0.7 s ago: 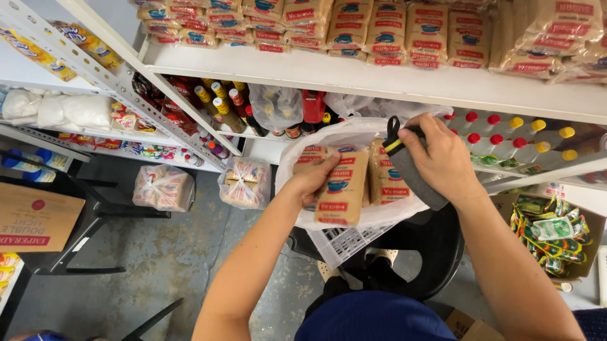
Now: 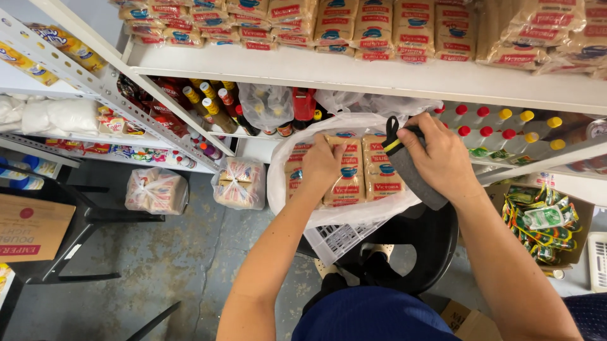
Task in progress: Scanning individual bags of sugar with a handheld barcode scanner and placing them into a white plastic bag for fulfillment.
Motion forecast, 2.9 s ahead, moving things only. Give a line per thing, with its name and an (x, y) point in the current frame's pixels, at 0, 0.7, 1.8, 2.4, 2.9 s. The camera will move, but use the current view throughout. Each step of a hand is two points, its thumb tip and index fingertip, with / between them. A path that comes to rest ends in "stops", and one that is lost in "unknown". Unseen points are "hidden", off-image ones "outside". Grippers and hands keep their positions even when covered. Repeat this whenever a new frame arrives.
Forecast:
gray handheld scanner with yellow stripe: (413, 169) (396, 163) (386, 143) (433, 84) (428, 86)
left hand: (344, 144)/(325, 143) (358, 162)/(344, 133) (355, 167)/(340, 136) (394, 103)/(391, 71) (405, 84)/(397, 26)
right hand: (401, 132)/(412, 127) (387, 125)/(386, 130) (384, 109)/(373, 120) (456, 70)/(448, 63) (445, 70)/(424, 67)

